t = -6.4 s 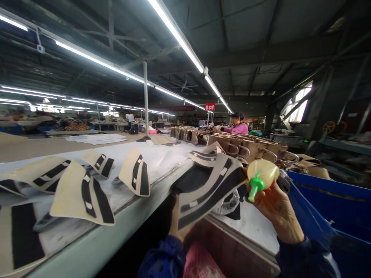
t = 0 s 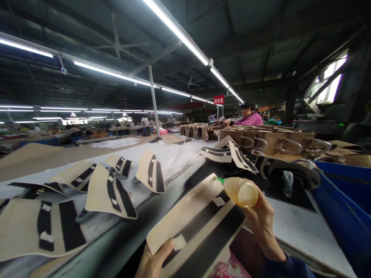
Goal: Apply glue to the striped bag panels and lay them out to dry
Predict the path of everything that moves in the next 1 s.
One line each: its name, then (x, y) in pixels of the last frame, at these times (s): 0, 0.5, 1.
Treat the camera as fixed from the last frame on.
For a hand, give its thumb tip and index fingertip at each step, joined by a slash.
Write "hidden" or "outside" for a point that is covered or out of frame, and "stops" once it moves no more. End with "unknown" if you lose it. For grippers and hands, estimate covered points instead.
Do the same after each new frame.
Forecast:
yellow glue bottle with green nozzle: (241, 192) (291, 185) (256, 175)
right hand: (235, 196)/(244, 184) (290, 182)/(287, 179) (257, 172)/(252, 171)

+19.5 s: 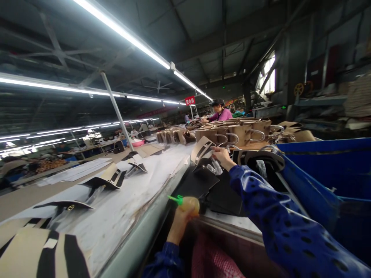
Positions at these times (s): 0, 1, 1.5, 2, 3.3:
yellow glue bottle with green nozzle: (188, 205) (232, 213) (251, 207) (249, 196) (228, 218)
beige bag panel with black stripes: hidden (199, 197) (202, 185) (216, 211) (210, 264)
left hand: (193, 198)/(193, 196) (189, 206)/(205, 208) (200, 192)/(202, 189) (201, 227)/(202, 226) (197, 257)/(195, 242)
right hand: (210, 146)/(210, 145) (240, 206)/(224, 211) (262, 206)/(246, 201) (254, 198)/(244, 189) (227, 239)/(226, 196)

